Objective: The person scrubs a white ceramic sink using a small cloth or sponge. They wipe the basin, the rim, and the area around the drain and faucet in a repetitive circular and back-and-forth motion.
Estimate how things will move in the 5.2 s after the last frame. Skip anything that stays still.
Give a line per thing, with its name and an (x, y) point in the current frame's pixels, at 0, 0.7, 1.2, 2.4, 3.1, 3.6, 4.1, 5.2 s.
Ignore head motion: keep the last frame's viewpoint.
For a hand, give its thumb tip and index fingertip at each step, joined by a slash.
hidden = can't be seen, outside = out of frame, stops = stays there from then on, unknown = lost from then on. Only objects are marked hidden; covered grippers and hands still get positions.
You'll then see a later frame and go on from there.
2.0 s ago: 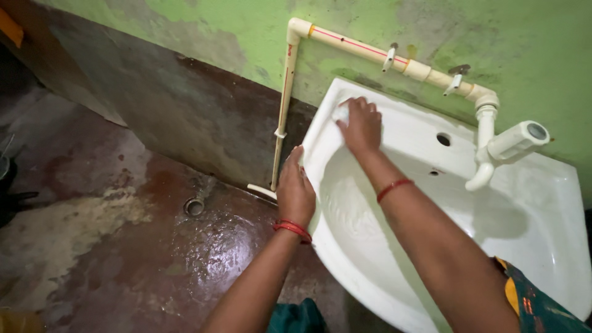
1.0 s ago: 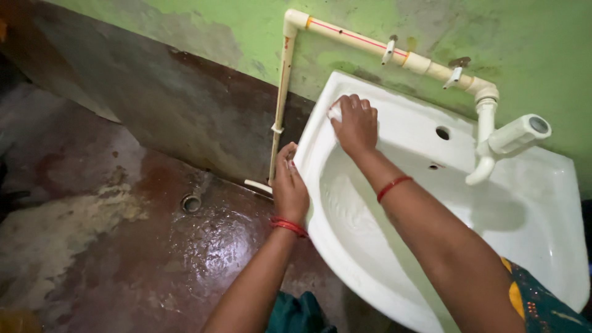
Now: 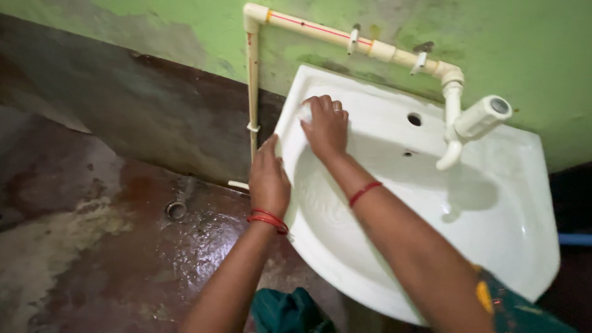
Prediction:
small soapy scrub pad: (307, 113) (383, 113) (377, 123) (433, 124) (423, 121) (415, 134) (407, 147) (386, 139)
left hand: (277, 161)/(274, 135) (279, 160)/(273, 136) (277, 160)/(271, 137) (296, 169)/(299, 132) (293, 169)/(296, 132) stops
right hand: (311, 123)/(313, 107) (375, 118)/(381, 102) (370, 132)/(374, 113) (409, 128)/(416, 114) (391, 124)/(402, 110) (434, 142)/(452, 132) (397, 157)/(408, 135) (381, 154)/(378, 126)

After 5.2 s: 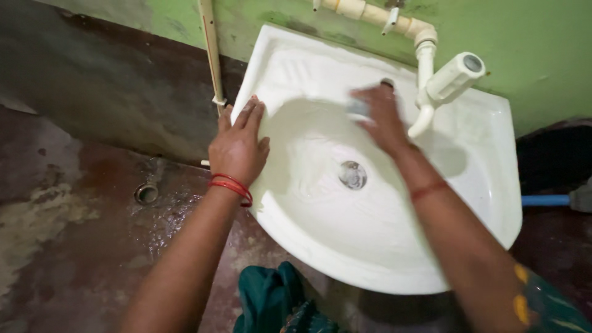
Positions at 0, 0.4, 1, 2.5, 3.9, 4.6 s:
small soapy scrub pad: (361, 108) (324, 97) (328, 90) (414, 96) (270, 71) (234, 107)
left hand: (266, 140)/(260, 102) (263, 141)/(256, 101) (266, 139)/(261, 101) (269, 143)/(262, 104) (271, 141)/(236, 93) (282, 150)/(221, 123)
right hand: (356, 124)/(352, 94) (322, 113)/(322, 85) (327, 107)/(328, 79) (366, 103)/(379, 80) (269, 87)/(267, 54) (231, 120)/(224, 91)

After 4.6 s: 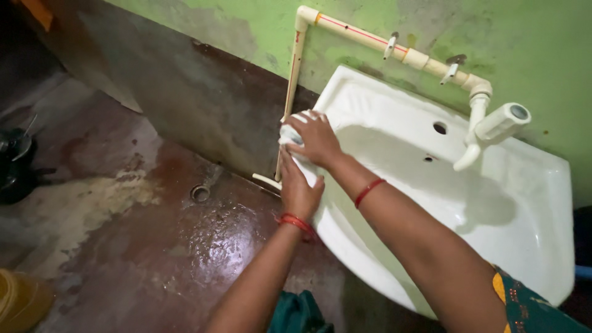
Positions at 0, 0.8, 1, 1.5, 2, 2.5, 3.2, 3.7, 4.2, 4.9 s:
small soapy scrub pad: (291, 135) (299, 171) (298, 156) (324, 106) (344, 113) (349, 121) (338, 122) (338, 127) (340, 126) (312, 198)
left hand: (324, 177)/(280, 145) (335, 206)/(293, 178) (326, 197)/(289, 164) (320, 176)/(297, 132) (325, 171)/(303, 127) (326, 173)/(306, 128) (325, 173)/(304, 128) (323, 174)/(301, 129) (317, 156)/(304, 128) (280, 160)/(280, 145)
right hand: (287, 145)/(287, 122) (299, 179)/(290, 160) (300, 165)/(292, 144) (319, 119)/(327, 94) (339, 125)/(346, 102) (341, 134)/(352, 113) (333, 133)/(345, 113) (331, 137)/(342, 113) (332, 134)/(341, 112) (313, 216)/(302, 190)

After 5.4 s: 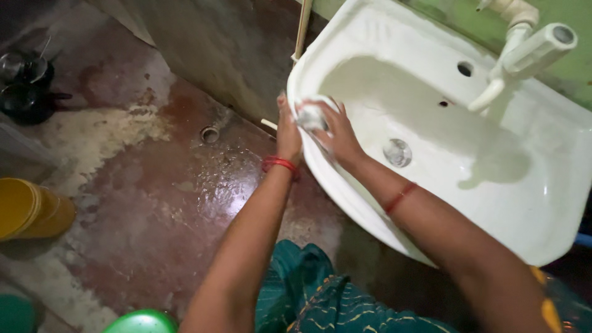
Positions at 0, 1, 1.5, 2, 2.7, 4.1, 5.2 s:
small soapy scrub pad: (313, 118) (352, 171) (378, 188) (392, 202) (342, 128) (362, 187) (336, 61)
left hand: (282, 101)/(284, 90) (308, 124)/(317, 98) (309, 127)/(317, 104) (311, 127)/(318, 109) (316, 126)/(322, 106) (313, 123)/(314, 86) (315, 126)/(311, 81)
right hand: (314, 135)/(308, 112) (354, 182)/(351, 157) (384, 193)/(368, 178) (391, 208)/(377, 195) (340, 131)/(337, 118) (363, 201)/(352, 184) (327, 71)/(334, 44)

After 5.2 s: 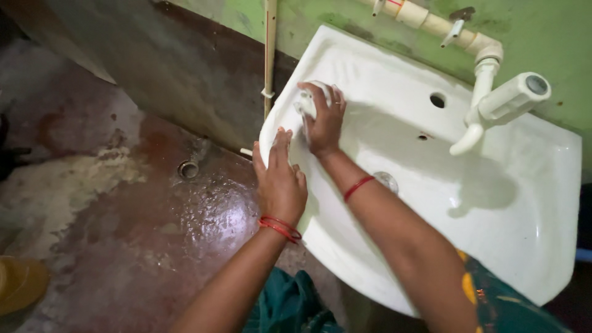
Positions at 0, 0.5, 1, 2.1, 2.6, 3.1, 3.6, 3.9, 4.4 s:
small soapy scrub pad: (310, 100) (315, 110) (313, 101) (322, 95) (338, 95) (394, 112) (389, 116) (336, 107) (295, 152)
right hand: (302, 110)/(305, 84) (303, 116)/(310, 87) (308, 108)/(310, 79) (314, 102)/(319, 74) (324, 104)/(330, 74) (374, 114)/(390, 87) (377, 114)/(391, 87) (319, 115)/(326, 87) (292, 140)/(285, 117)

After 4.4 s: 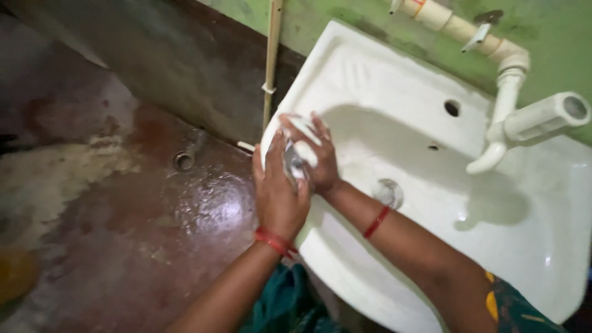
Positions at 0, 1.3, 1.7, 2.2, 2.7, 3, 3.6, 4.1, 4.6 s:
small soapy scrub pad: (299, 154) (448, 150) (343, 93) (456, 149) (326, 107) (343, 186) (339, 199) (420, 95) (356, 78)
left hand: (301, 175)/(280, 133) (300, 176)/(276, 130) (300, 176)/(277, 129) (300, 171)/(277, 126) (302, 170)/(280, 127) (306, 169)/(280, 125) (307, 171)/(283, 127) (307, 167)/(286, 123) (308, 176)/(290, 127)
right hand: (296, 142)/(289, 117) (418, 136)/(442, 108) (330, 95)/(335, 66) (439, 141)/(462, 114) (318, 107)/(315, 74) (325, 196)/(317, 153) (333, 212)/(330, 181) (395, 115)/(406, 86) (338, 98)/(348, 64)

